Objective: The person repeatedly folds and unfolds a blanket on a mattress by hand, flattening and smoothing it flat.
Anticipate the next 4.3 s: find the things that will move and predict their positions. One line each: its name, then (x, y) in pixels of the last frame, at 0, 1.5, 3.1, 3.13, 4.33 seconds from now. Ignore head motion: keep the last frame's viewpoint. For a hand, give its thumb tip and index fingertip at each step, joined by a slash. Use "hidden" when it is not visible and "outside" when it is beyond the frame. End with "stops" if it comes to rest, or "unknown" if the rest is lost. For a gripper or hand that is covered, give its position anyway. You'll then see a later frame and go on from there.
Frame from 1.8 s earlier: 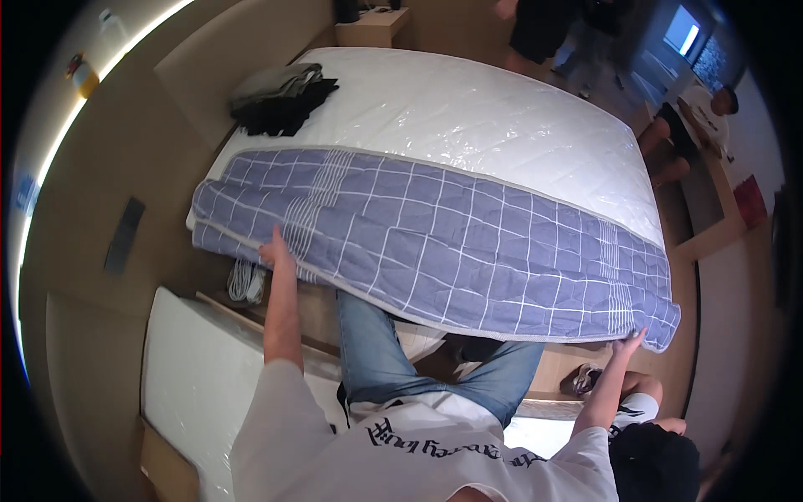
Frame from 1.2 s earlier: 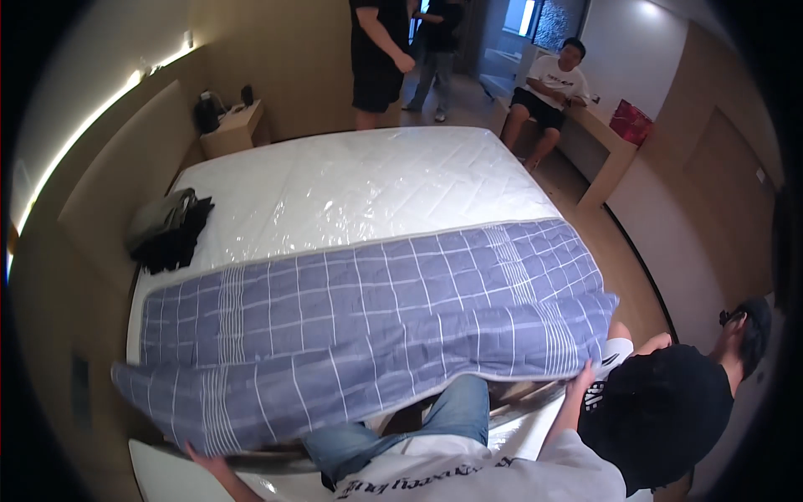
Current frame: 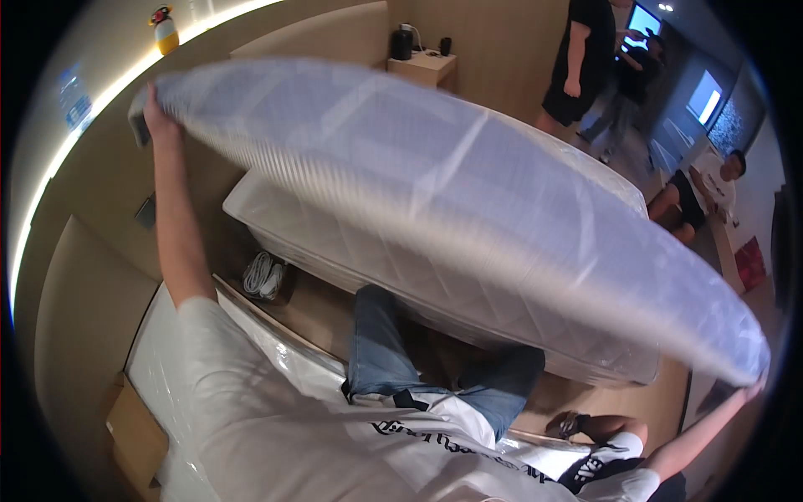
blue checked quilted blanket: (452, 195) (484, 343) (500, 193) (499, 194) (515, 225)
left hand: (159, 93)/(173, 82) (170, 273)/(182, 263) (319, 120)/(315, 122) (327, 118)/(323, 121) (438, 158)/(437, 156)

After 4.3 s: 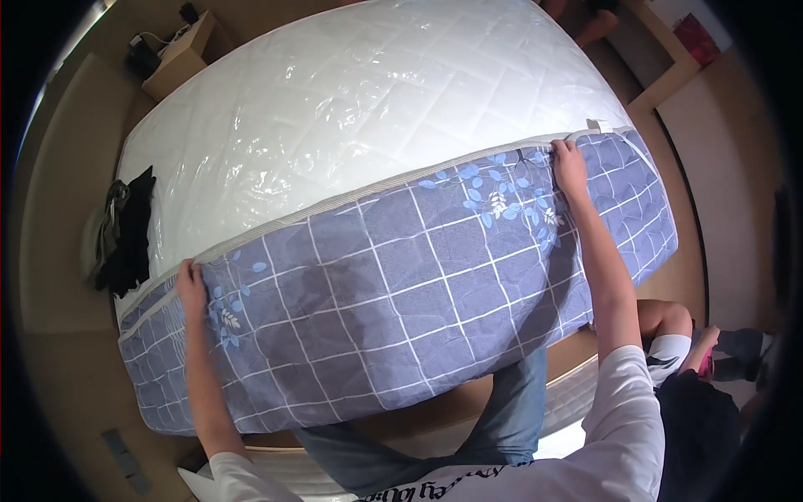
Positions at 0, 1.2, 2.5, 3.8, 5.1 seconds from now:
blue checked quilted blanket: (395, 286) (515, 333) (525, 377) (338, 435) (332, 424)
left hand: (194, 269)/(191, 264) (474, 369)/(473, 342) (464, 374)/(462, 352) (419, 412)/(400, 390) (395, 369)/(366, 339)
right hand: (557, 154)/(553, 140) (672, 275)/(679, 287) (706, 296)/(710, 277) (499, 467)/(488, 458) (458, 462)/(451, 455)

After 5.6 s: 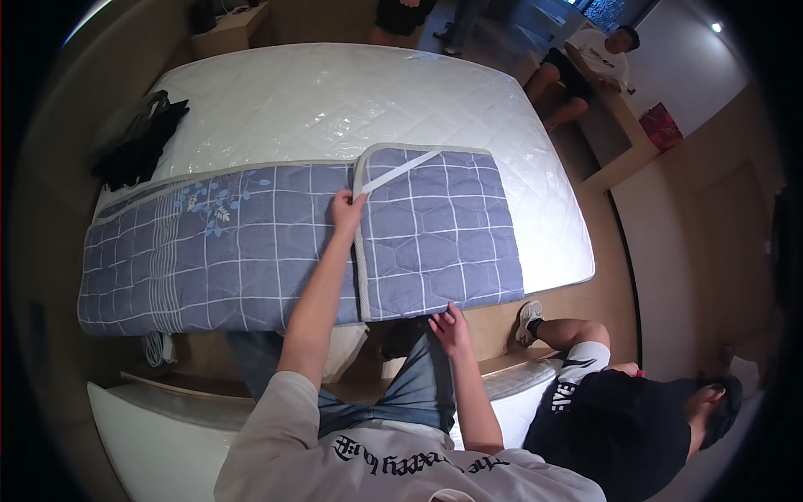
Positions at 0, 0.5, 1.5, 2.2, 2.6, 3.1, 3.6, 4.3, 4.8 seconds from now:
blue checked quilted blanket: (314, 243) (360, 226) (403, 213) (415, 221) (407, 260) (415, 261) (405, 263) (321, 276) (284, 276)
left hand: (362, 195)/(354, 193) (410, 289)/(396, 285) (416, 169)/(402, 166) (435, 301)/(449, 275) (487, 307)/(476, 283) (477, 187)/(471, 189) (444, 199)/(432, 188) (173, 347)/(165, 348) (148, 260)/(147, 249)
right hand: (452, 304)/(447, 313) (532, 259)/(538, 264) (518, 202)/(529, 193) (567, 233)/(572, 222) (580, 280)/(596, 280) (491, 320)/(479, 316) (471, 318)/(455, 323) (474, 321)/(465, 334) (386, 266)/(385, 262)

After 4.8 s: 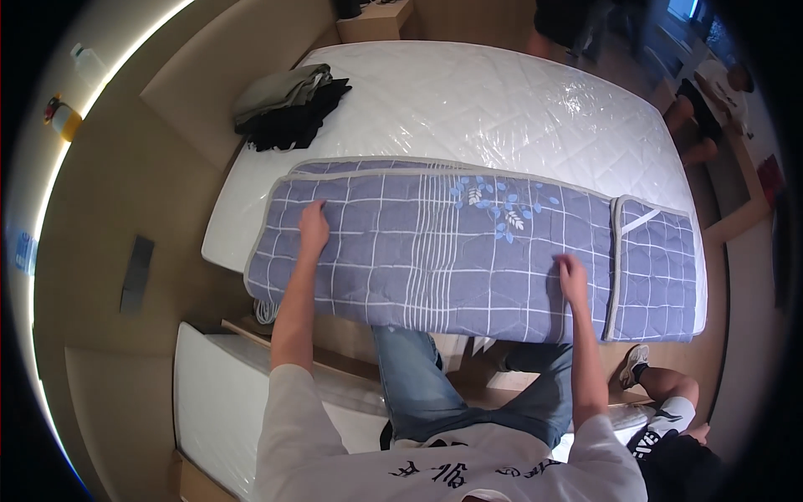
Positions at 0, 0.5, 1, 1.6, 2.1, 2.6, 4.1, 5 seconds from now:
blue checked quilted blanket: (477, 254) (477, 237) (467, 240) (475, 242) (490, 256) (567, 267) (569, 275) (572, 268)
left hand: (321, 212)/(323, 202) (327, 172)/(326, 168) (333, 164)/(323, 158) (284, 254)/(264, 243) (273, 282)/(284, 272) (510, 283)/(514, 243) (429, 309)/(434, 298) (386, 285)/(397, 271)
right hand: (562, 263)/(560, 260) (546, 179)/(547, 174) (540, 171)/(552, 174) (521, 254)/(532, 234) (495, 291)/(508, 268) (551, 309)/(549, 295) (572, 262)/(582, 256) (553, 282)/(562, 272)

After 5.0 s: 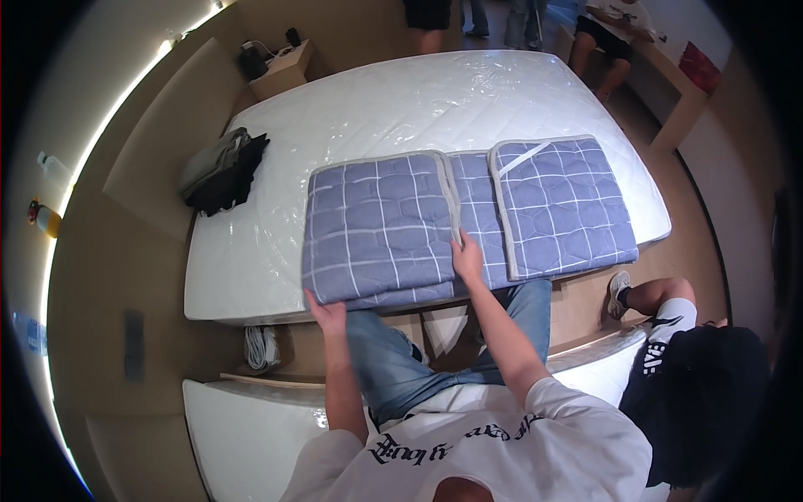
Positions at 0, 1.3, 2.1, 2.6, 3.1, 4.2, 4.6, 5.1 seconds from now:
blue checked quilted blanket: (467, 223) (460, 221) (468, 224) (469, 227) (456, 228) (444, 225) (450, 228) (436, 229)
left hand: (309, 290)/(320, 278) (325, 292)/(337, 282) (335, 291)/(333, 286) (382, 301)/(386, 293) (398, 293)/(396, 289) (361, 300)/(359, 300) (339, 293)/(340, 296) (319, 276)/(294, 270)
right hand: (456, 243)/(464, 231) (446, 183)/(457, 186) (461, 252)/(473, 239) (527, 261)/(520, 271) (505, 273)/(497, 272) (453, 274)/(467, 263) (430, 267)/(448, 245) (412, 272)/(426, 254)

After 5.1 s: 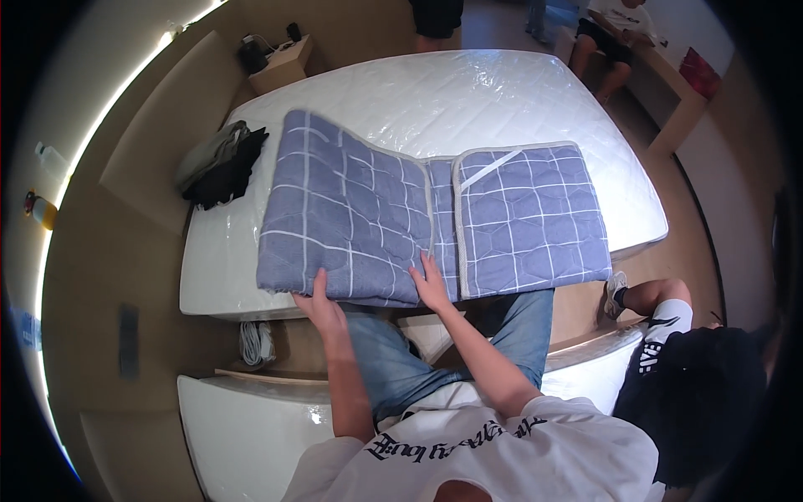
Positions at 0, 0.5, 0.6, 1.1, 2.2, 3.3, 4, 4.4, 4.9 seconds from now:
blue checked quilted blanket: (437, 223) (508, 193) (539, 176) (559, 208) (542, 213) (472, 206) stops
left hand: (319, 270)/(293, 264) (518, 197)/(493, 164) (574, 207)/(566, 171) (534, 266)/(523, 239) (487, 229)/(477, 226) (437, 218)/(403, 198) (427, 185)/(408, 166) (432, 167)/(414, 148) (465, 204)/(452, 179)
right hand: (412, 267)/(425, 249) (466, 222)/(454, 221) (491, 226)/(474, 225) (590, 270)/(578, 256) (602, 233)/(610, 234) (545, 194)/(552, 190) (514, 175)/(525, 157) stops

